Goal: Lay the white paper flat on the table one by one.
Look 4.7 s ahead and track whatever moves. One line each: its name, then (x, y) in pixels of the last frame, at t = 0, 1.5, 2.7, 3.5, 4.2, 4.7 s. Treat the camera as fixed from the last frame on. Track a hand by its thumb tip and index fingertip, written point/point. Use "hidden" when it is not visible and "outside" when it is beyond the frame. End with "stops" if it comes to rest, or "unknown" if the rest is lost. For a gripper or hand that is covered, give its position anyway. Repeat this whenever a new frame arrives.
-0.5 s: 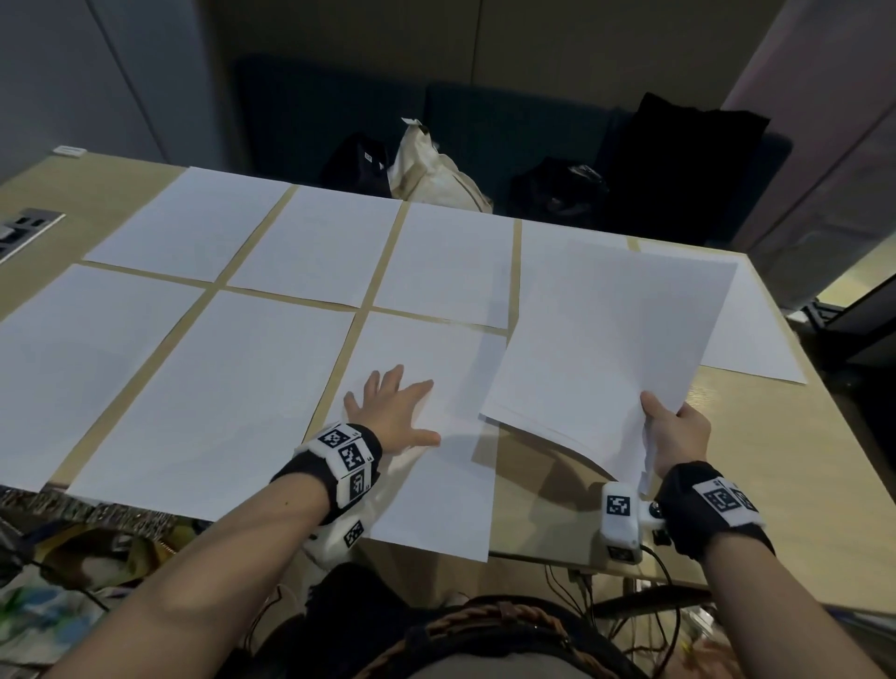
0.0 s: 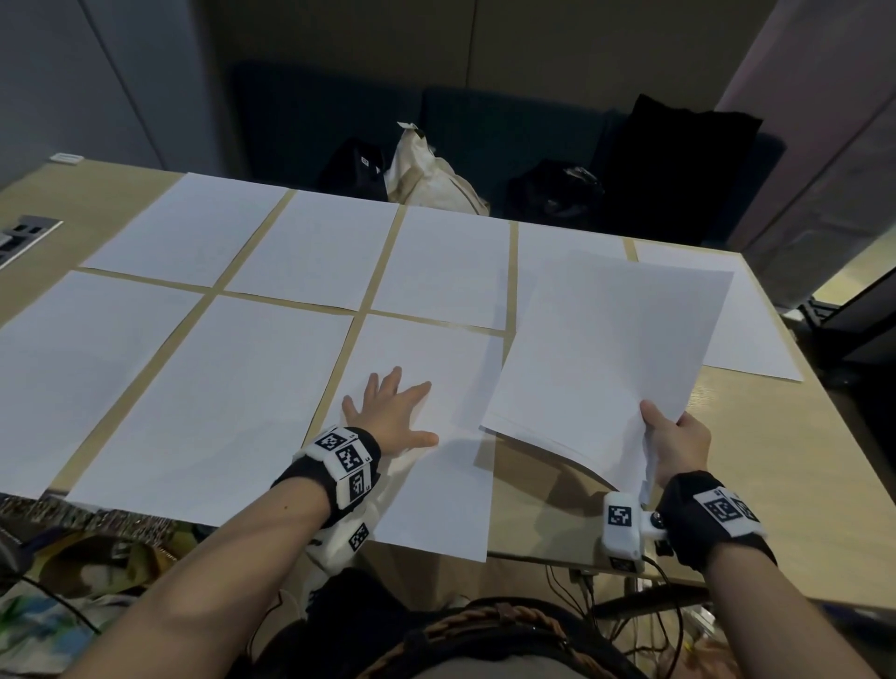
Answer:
white paper sheet: (609, 367) (681, 395) (759, 480) (783, 483) stops
white paper sheet: hidden (562, 414) (590, 455) stops
left hand: (437, 436)/(428, 379) (496, 395)/(493, 384) (588, 511)/(601, 439) (588, 506)/(597, 434) stops
right hand: (644, 402)/(649, 400) (732, 437)/(730, 435) (686, 465)/(696, 437) (705, 472)/(715, 443) stops

